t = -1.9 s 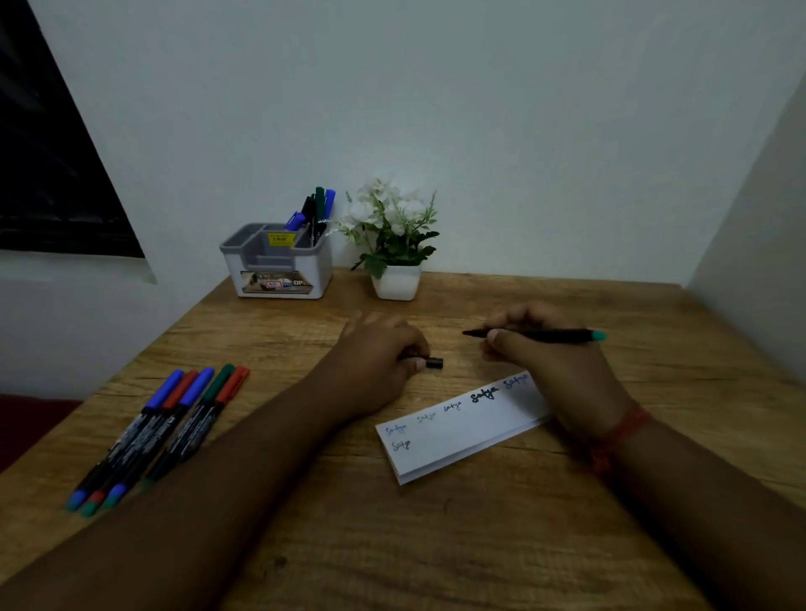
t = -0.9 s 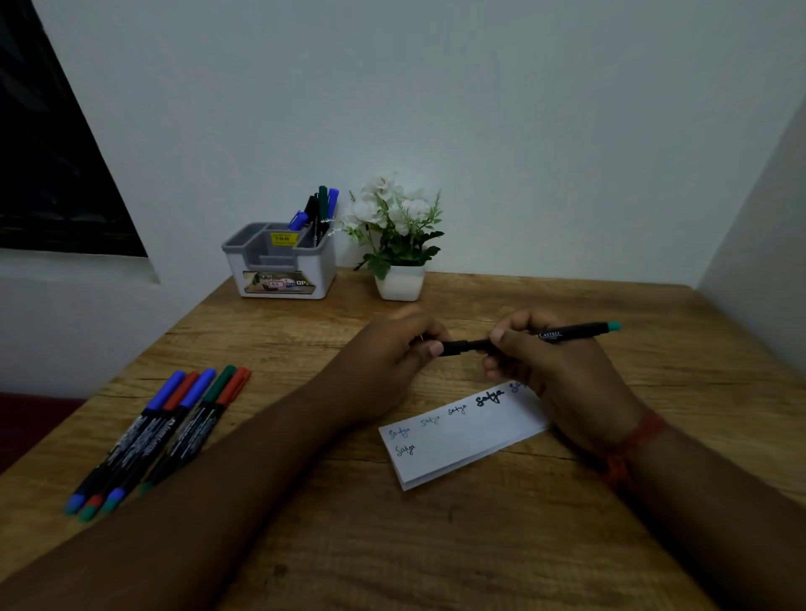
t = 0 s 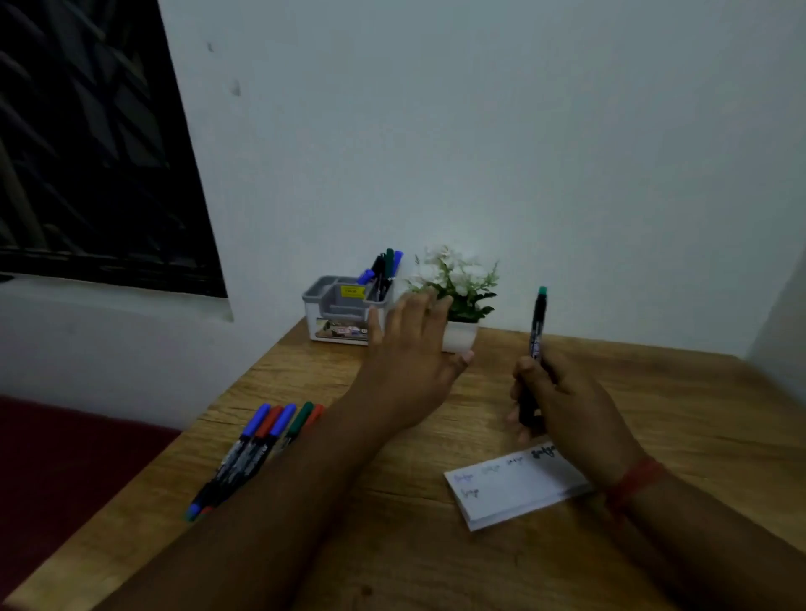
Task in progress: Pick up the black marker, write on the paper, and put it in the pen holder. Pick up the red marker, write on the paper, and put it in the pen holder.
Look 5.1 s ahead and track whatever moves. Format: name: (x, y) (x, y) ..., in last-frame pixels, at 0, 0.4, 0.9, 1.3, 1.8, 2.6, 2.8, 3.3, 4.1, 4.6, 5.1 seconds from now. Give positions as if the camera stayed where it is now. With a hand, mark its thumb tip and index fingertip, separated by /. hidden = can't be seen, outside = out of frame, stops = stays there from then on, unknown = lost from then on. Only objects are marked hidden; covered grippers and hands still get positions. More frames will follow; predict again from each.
black marker: (534, 353) (401, 285) (359, 267) (356, 275) stops
red marker: (310, 420) (310, 420) (310, 420) (310, 420) (310, 420) (388, 453) (422, 433) (573, 407) (590, 408) (615, 403) (585, 488)
left hand: (470, 349)/(446, 298) (328, 347)/(307, 290) (313, 360)/(297, 305) (314, 365)/(302, 312) (307, 411)/(336, 391) (354, 423)/(367, 417) (381, 399)/(392, 396) (509, 371)/(514, 395) (481, 402)/(476, 399) (508, 381)/(479, 321) (524, 412)/(504, 350)
right hand: (521, 357)/(513, 376) (412, 305)/(417, 301) (385, 249)/(378, 245) (374, 259)/(353, 247) (413, 393)/(389, 367) (485, 456)/(462, 432) (505, 436)/(484, 416) (532, 393)/(531, 390) (549, 388)/(551, 388) (557, 381)/(561, 374) (526, 492)/(527, 490)

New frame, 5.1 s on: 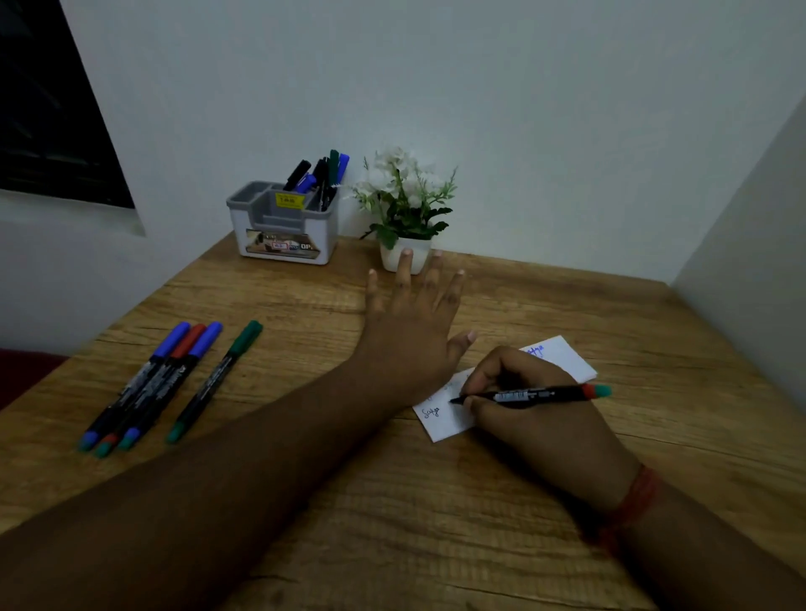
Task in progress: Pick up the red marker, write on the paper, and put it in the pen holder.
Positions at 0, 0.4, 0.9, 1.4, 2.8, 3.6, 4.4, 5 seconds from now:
red marker: (531, 396) (531, 391) (532, 389) (530, 384) (580, 356) (563, 313) (544, 311) (529, 315)
left hand: (473, 328)/(457, 265) (470, 327)/(457, 265) (472, 329)/(462, 266) (474, 330)/(462, 265) (475, 329)/(465, 261) (433, 326)/(433, 300) (447, 312)/(460, 309) (469, 319)/(477, 318)
right hand: (471, 403)/(472, 400) (470, 399)/(473, 399) (473, 398)/(476, 402) (473, 395)/(477, 396) (516, 354)/(516, 356) (521, 309)/(515, 293) (512, 311)/(505, 304) (490, 316)/(498, 318)

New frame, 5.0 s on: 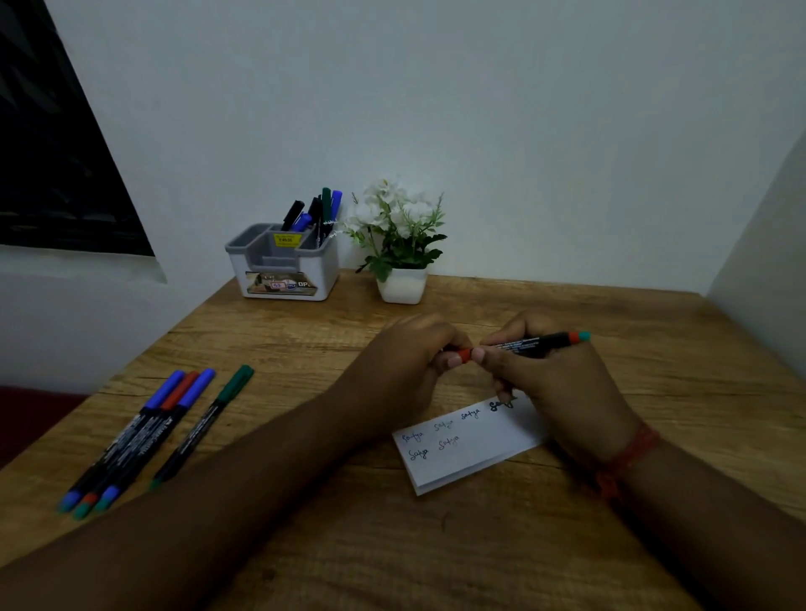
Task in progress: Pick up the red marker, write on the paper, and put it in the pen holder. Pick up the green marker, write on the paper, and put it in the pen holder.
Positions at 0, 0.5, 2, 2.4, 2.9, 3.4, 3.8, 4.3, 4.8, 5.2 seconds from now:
red marker: (523, 346) (532, 318) (237, 235) stops
green marker: (203, 425) (203, 425) (203, 425) (203, 425) (286, 412) (453, 347) (534, 361) (613, 366) (551, 356) (595, 345)
left hand: (458, 354)/(469, 352) (435, 323)/(420, 269) (217, 313)/(198, 262) (227, 358)/(262, 329) (250, 383)/(277, 371) (387, 317)/(395, 318) (472, 336)/(470, 371) (399, 307)/(403, 330) (447, 346)/(432, 317) (463, 336)/(440, 279)
right hand: (477, 352)/(488, 353) (516, 314)/(501, 330) (244, 214)/(219, 205) (291, 259)/(261, 232) (469, 359)/(455, 341) (461, 384)/(450, 342) (482, 353)/(487, 364) (551, 327)/(549, 336) (510, 341)/(501, 337) (517, 339)/(523, 332)

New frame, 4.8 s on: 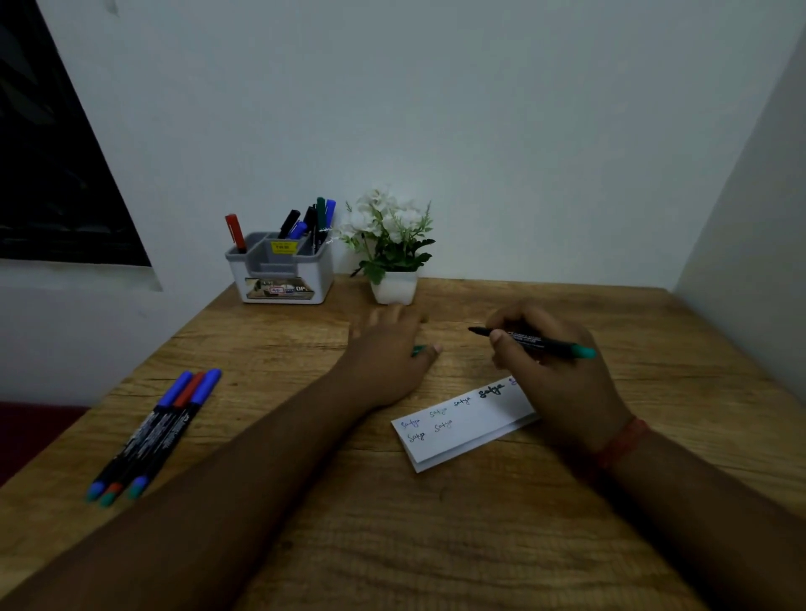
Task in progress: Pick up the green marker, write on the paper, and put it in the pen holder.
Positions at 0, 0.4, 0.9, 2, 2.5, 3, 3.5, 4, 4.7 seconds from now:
green marker: (531, 341) (570, 328) (538, 397) (535, 392) (541, 391) (542, 390) (602, 349) (528, 337) (527, 327)
left hand: (439, 341)/(424, 316) (454, 331)/(431, 280) (462, 348)/(447, 292) (464, 350)/(451, 293) (463, 349)/(452, 292) (463, 350)/(453, 292) (457, 341)/(451, 285) (422, 345)/(420, 305) (431, 326)/(436, 325)
right hand: (496, 332)/(488, 329) (502, 330)/(507, 324) (482, 413)/(480, 413) (482, 411)/(484, 414) (484, 411)/(489, 412) (488, 410)/(491, 411) (528, 337)/(535, 335) (495, 333)/(486, 318) (499, 330)/(490, 318)

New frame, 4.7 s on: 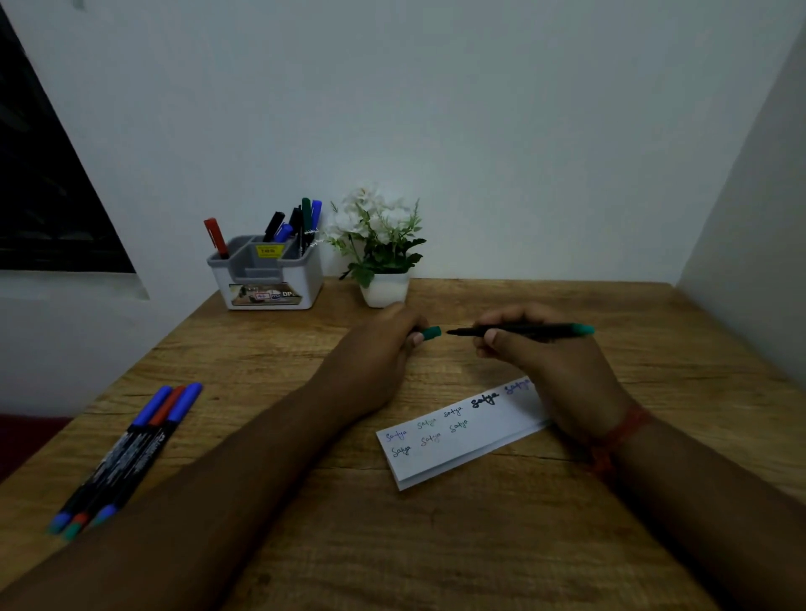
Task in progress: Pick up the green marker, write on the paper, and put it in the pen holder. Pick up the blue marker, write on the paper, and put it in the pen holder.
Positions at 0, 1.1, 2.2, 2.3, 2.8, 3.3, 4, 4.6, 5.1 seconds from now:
green marker: (521, 331) (515, 304) (250, 227) (244, 230) (221, 250) stops
blue marker: (149, 451) (149, 451) (149, 451) (149, 451) (149, 451) (149, 451) (256, 429) (352, 356) (477, 341)
left hand: (421, 331)/(427, 329) (457, 325)/(460, 325) (191, 314)/(166, 258) (201, 321)/(175, 265) (209, 327)/(179, 273) (183, 362)/(207, 341) (255, 385)/(258, 378) (312, 362)/(313, 349) (432, 326)/(434, 353)
right hand: (492, 335)/(483, 322) (489, 305)/(481, 311) (264, 217)/(269, 216) (252, 209)/(253, 210) (237, 208)/(214, 188) (275, 303)/(252, 285) (396, 372)/(370, 355) (430, 363)/(411, 340) (434, 335)/(439, 339)

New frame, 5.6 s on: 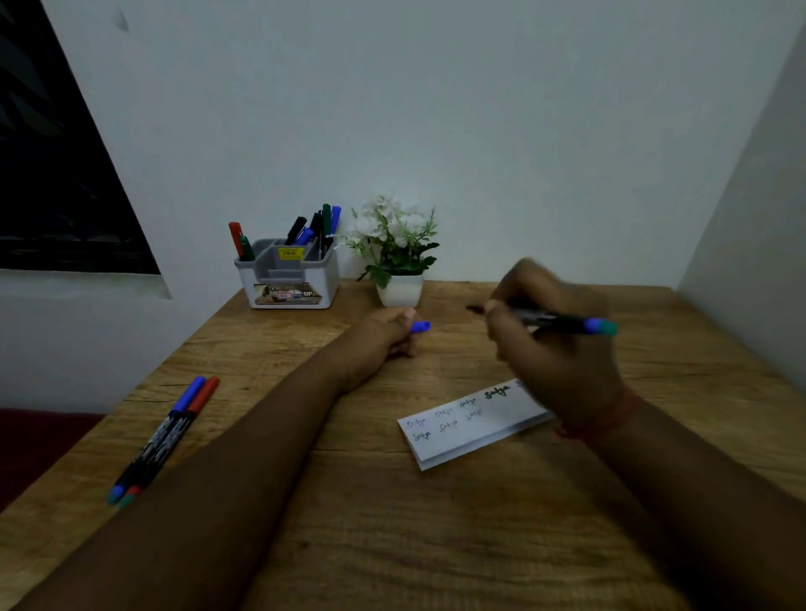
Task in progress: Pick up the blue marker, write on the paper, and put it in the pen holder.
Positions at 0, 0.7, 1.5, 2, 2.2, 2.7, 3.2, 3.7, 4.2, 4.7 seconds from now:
blue marker: (544, 319) (529, 317) (558, 390) (557, 391) (559, 394) (562, 388) (563, 386) (568, 382) (591, 368) (590, 362)
left hand: (412, 311)/(418, 336) (443, 330)/(422, 293) (474, 351)/(455, 289) (474, 351)/(455, 293) (473, 351)/(455, 293) (473, 351)/(455, 292) (474, 353)/(457, 293) (473, 353)/(458, 293) (473, 352)/(457, 293) (449, 340)/(431, 284)
right hand: (490, 296)/(496, 314) (495, 310)/(499, 315) (510, 407)/(510, 403) (505, 410)/(510, 407) (505, 415)/(512, 412) (508, 407)/(517, 407) (512, 407)/(518, 406) (517, 404)/(523, 404) (533, 378)/(538, 379) (538, 355)/(538, 343)

